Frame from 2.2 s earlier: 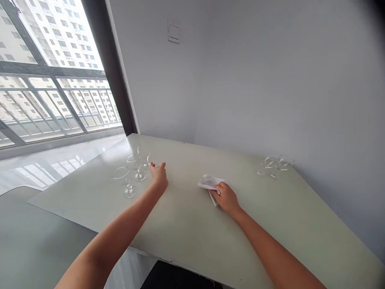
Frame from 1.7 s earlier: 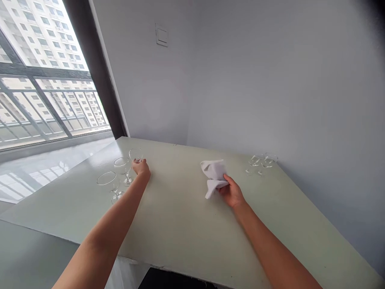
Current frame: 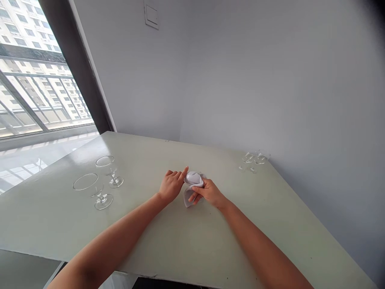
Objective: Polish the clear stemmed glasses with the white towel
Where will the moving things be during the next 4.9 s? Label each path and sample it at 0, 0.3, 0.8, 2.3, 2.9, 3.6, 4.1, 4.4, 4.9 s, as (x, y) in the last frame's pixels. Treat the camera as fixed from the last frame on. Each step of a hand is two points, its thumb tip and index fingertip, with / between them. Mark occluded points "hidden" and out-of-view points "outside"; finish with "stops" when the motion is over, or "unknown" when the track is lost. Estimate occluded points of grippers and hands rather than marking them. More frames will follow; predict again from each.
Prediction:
white towel: (193, 185) (196, 185) (209, 179) (199, 181) (222, 170) (207, 182) (201, 170) (192, 177) (189, 196)
clear stemmed glass: (189, 177) (194, 177) (202, 176) (196, 178) (194, 179) (200, 184) (193, 175) (194, 172) (188, 177)
left hand: (182, 179)/(188, 169) (184, 180)/(192, 172) (196, 186)/(197, 175) (188, 181)/(190, 178) (190, 182)/(188, 188) (198, 196)/(195, 196) (192, 181)/(187, 168) (189, 185)/(188, 169) (190, 180)/(194, 171)
right hand: (193, 188)/(189, 185) (198, 180)/(194, 182) (210, 181)/(205, 184) (200, 187)/(197, 186) (223, 177)/(223, 183) (212, 174)/(211, 184) (205, 174)/(199, 172) (194, 181)/(189, 180) (196, 181)/(191, 186)

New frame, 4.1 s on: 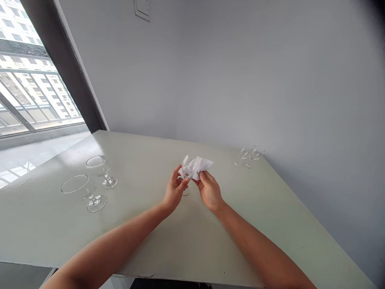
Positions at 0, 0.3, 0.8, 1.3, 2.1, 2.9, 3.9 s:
white towel: (196, 168) (188, 175) (185, 194) (199, 168) (188, 181) (182, 206) (182, 201)
clear stemmed glass: (188, 173) (190, 170) (184, 175) (177, 170) (174, 169) (185, 182) (232, 155)
left hand: (188, 178)/(183, 166) (185, 183)/(184, 167) (185, 178)/(190, 168) (179, 168)/(178, 166) (179, 167)/(176, 166) (192, 185)/(184, 171) (190, 182)/(191, 177)
right hand: (201, 171)/(194, 169) (189, 179)/(185, 178) (192, 179)/(187, 184) (197, 173)/(197, 175) (197, 172)/(192, 171) (187, 182)/(184, 180) (225, 159)/(228, 158)

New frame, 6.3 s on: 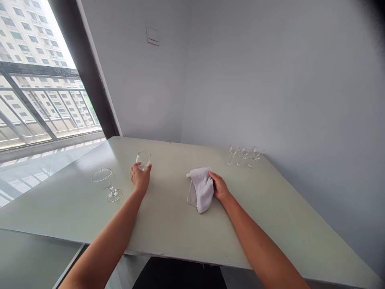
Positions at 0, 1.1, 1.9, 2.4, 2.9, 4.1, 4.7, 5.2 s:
white towel: (202, 189) (188, 183) (191, 182) (196, 185) (196, 181) (192, 183) (195, 177) (212, 160)
clear stemmed glass: (143, 163) (182, 168) (189, 172) (190, 179) (190, 176) (190, 176) (191, 171) (187, 171)
left hand: (149, 166)/(141, 164) (184, 175)/(180, 161) (187, 179)/(187, 165) (190, 179)/(194, 183) (188, 178)/(189, 187) (186, 179)/(184, 184) (188, 178)/(181, 184) (185, 179)/(180, 185)
right hand: (209, 172)/(208, 176) (187, 178)/(181, 168) (188, 181)/(184, 178) (198, 186)/(195, 186) (199, 183)/(195, 182) (193, 181)/(191, 181) (196, 184)/(192, 183) (212, 175)/(205, 168)

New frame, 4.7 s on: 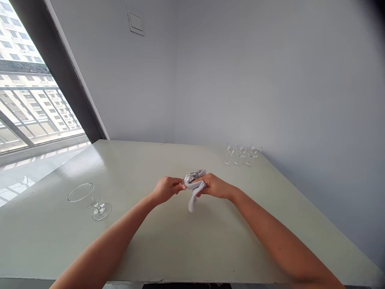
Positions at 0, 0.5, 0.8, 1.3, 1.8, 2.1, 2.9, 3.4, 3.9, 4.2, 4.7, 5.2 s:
white towel: (194, 185) (212, 165) (189, 173) (186, 165) (179, 175) (179, 184) (189, 173) (184, 182) (183, 185) (192, 166) (175, 183) (183, 181)
clear stemmed glass: (189, 181) (185, 180) (183, 182) (179, 171) (178, 167) (175, 171) (169, 171) (172, 175) (173, 173) (167, 170) stops
left hand: (185, 186)/(178, 193) (183, 187)/(177, 193) (181, 190)/(177, 196) (177, 175)/(174, 162) (179, 182)/(173, 164) (176, 170)/(175, 165) (173, 171)/(167, 165) (180, 177)/(173, 165) (178, 173)/(173, 166) (167, 166)/(162, 166) (169, 166)/(172, 169) (176, 173)/(165, 160)
right hand: (196, 193)/(191, 193) (213, 182)/(205, 175) (187, 189)/(180, 184) (194, 162)/(189, 162) (178, 174)/(174, 172) (183, 174)/(179, 179) (196, 164)/(192, 169) (180, 185)/(181, 184) (180, 184)/(180, 183) (191, 166)/(190, 169) (182, 190)/(175, 190) (187, 180)/(183, 181)

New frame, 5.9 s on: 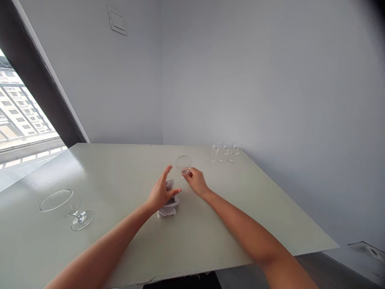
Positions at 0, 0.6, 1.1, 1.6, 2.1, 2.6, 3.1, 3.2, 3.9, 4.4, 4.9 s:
white towel: (169, 202) (174, 205) (174, 202) (172, 204) (171, 200) (184, 192) (200, 178) (189, 198) (182, 197) (192, 195) (192, 194)
clear stemmed glass: (185, 166) (240, 160) (243, 160) (238, 158) stops
clear stemmed glass: (66, 210) (66, 210) (66, 210) (66, 210) (66, 210) (94, 191) (176, 171) (179, 174) (181, 183) (184, 189) (185, 188)
left hand: (180, 191)/(173, 169) (180, 192)/(182, 188) (178, 188)/(179, 183) (170, 183)/(174, 177) (63, 223)/(40, 235) (109, 192)/(104, 189) (177, 179)/(170, 166) (180, 182)/(174, 168) (175, 185)/(178, 175) (181, 187)/(181, 200) (181, 188)/(182, 198)
right hand: (185, 174)/(184, 172) (236, 161)/(236, 161) (237, 164)/(240, 162) (169, 197)/(176, 195) (176, 192)/(180, 197) (189, 177)/(187, 179) (200, 174)/(197, 167) (188, 182)/(184, 175) (182, 188)/(181, 189) (194, 191)/(193, 194) (195, 190)/(192, 194)

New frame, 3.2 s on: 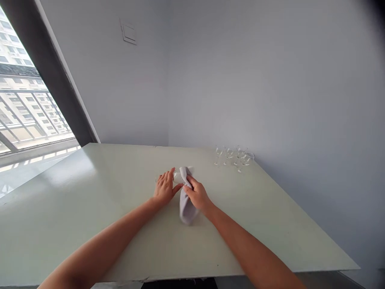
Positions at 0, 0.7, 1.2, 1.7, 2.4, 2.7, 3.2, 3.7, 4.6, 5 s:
white towel: (188, 199) (181, 197) (191, 196) (190, 195) (188, 192) (183, 191) (185, 194) (198, 179) (191, 177) (181, 183)
clear stemmed glass: (180, 175) (181, 183) (183, 190) (184, 188) (185, 183) (184, 183) (182, 185) (181, 185) (186, 181) (179, 176)
left hand: (180, 183)/(175, 169) (175, 186)/(179, 176) (180, 187)/(180, 201) (180, 189)/(182, 199) (179, 187)/(180, 189) (176, 187)/(180, 180) (179, 191)/(179, 186) (178, 191)/(180, 192) (184, 188)/(180, 174) (178, 189)/(177, 171)
right hand: (187, 183)/(184, 176) (181, 188)/(181, 190) (193, 192)/(192, 195) (194, 191)/(191, 195) (191, 182)/(188, 187) (190, 179)/(186, 188) (186, 196)/(183, 196) (200, 182)/(199, 182) (197, 174)/(196, 176) (182, 185)/(179, 187)

